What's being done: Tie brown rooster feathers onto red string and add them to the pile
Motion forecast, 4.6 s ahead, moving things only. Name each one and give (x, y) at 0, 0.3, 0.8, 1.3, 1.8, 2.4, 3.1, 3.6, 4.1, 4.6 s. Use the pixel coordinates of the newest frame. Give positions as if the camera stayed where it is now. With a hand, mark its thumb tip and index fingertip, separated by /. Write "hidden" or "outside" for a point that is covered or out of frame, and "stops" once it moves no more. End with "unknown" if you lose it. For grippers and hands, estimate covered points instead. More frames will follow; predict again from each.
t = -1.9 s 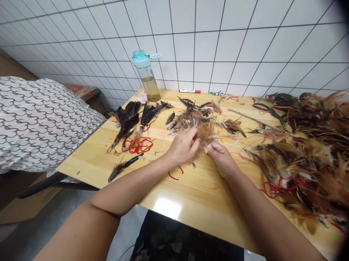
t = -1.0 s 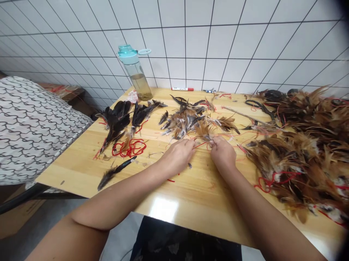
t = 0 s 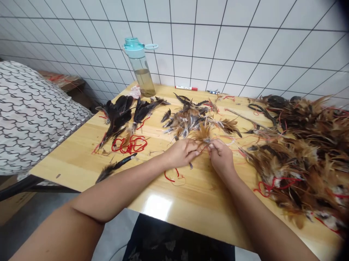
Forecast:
small bunch of brown rooster feathers: (203, 134) (200, 136) (194, 141) (195, 140) (195, 140) (203, 134) (203, 138) stops
thin red string: (200, 147) (174, 179) (175, 162) (174, 179) (175, 162) (177, 170) (174, 166) stops
left hand: (199, 152)/(200, 154) (203, 153)/(202, 157) (197, 147)/(197, 150) (202, 153)/(200, 156) (195, 144)/(194, 151) (201, 150)/(202, 154) (201, 145)/(200, 149) stops
right hand: (210, 147)/(208, 154) (209, 150)/(205, 152) (201, 150)/(202, 160) (207, 151)/(202, 154) (197, 151)/(201, 162) (202, 150)/(206, 152) (199, 152)/(199, 155) (200, 153)/(200, 156) (201, 153)/(202, 158) (202, 153)/(204, 160)

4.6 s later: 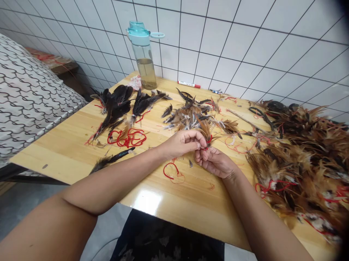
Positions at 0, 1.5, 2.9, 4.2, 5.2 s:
small bunch of brown rooster feathers: (207, 136) (206, 139) (203, 141) (201, 141) (198, 146)
left hand: (206, 146)/(204, 147) (204, 149)/(204, 152) (195, 151)/(205, 154) (194, 152)/(202, 156) (190, 152)/(200, 157)
right hand: (204, 152)/(205, 159) (201, 155)/(199, 157) (197, 156)/(196, 160) (197, 158)/(195, 160) (197, 160)/(191, 161)

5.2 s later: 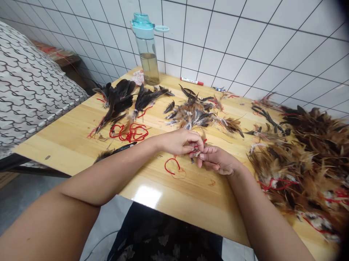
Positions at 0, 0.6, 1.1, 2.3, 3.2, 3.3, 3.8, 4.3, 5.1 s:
thin red string: (176, 159) (175, 159) (176, 157) (177, 156) (177, 161) (177, 161) (177, 161) (198, 145) (199, 144)
left hand: (192, 148)/(202, 153) (198, 154)/(200, 154) (203, 149)/(201, 151) (201, 146)/(198, 142) (196, 141)/(201, 143) (197, 141)/(201, 143) (198, 141)/(201, 143) stops
right hand: (199, 156)/(192, 157) (200, 154)/(199, 157) (198, 152)/(202, 157) (205, 140)/(205, 144) (201, 144)/(197, 147) (201, 144)/(198, 147) (201, 143)/(199, 142) (201, 145)/(199, 146) (202, 144)/(200, 145)

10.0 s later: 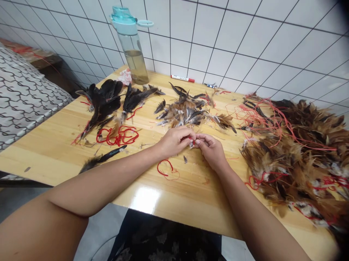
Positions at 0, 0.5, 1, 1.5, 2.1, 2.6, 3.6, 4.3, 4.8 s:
small bunch of brown rooster feathers: (194, 142) (194, 141) (194, 140) (194, 141) (201, 139) (202, 140) (198, 142) stops
right hand: (195, 141)/(192, 138) (194, 144)/(193, 144) (197, 142)/(192, 139) (197, 144)/(194, 145) (202, 141)/(203, 141) (203, 141)/(205, 142) (202, 145)/(200, 146) (200, 145)/(199, 146) (197, 147)/(195, 150)

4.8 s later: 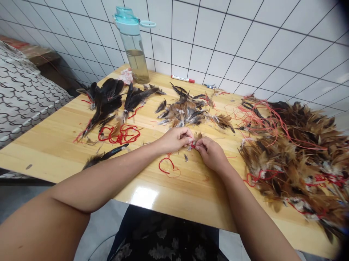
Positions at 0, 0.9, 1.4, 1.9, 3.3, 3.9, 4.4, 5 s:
small bunch of brown rooster feathers: (196, 140) (197, 141) (198, 140) (199, 140) (199, 142) (201, 144) (193, 128) (191, 131)
thin red string: (193, 145) (171, 157) (170, 157) (170, 157) (170, 159) (172, 157) (198, 138) (196, 142)
left hand: (193, 140)/(193, 141) (196, 141)/(195, 143) (197, 142)/(195, 144) (198, 143)/(193, 145) (195, 145)/(191, 146) (201, 142)/(196, 149) (198, 140)/(194, 137) (199, 140)/(194, 140)
right hand: (197, 146)/(196, 149) (198, 146)/(198, 146) (201, 143)/(201, 143) (201, 143)/(202, 144) (206, 145)/(204, 147) (206, 141)/(207, 144) (199, 143)/(196, 140) (197, 143)/(193, 147)

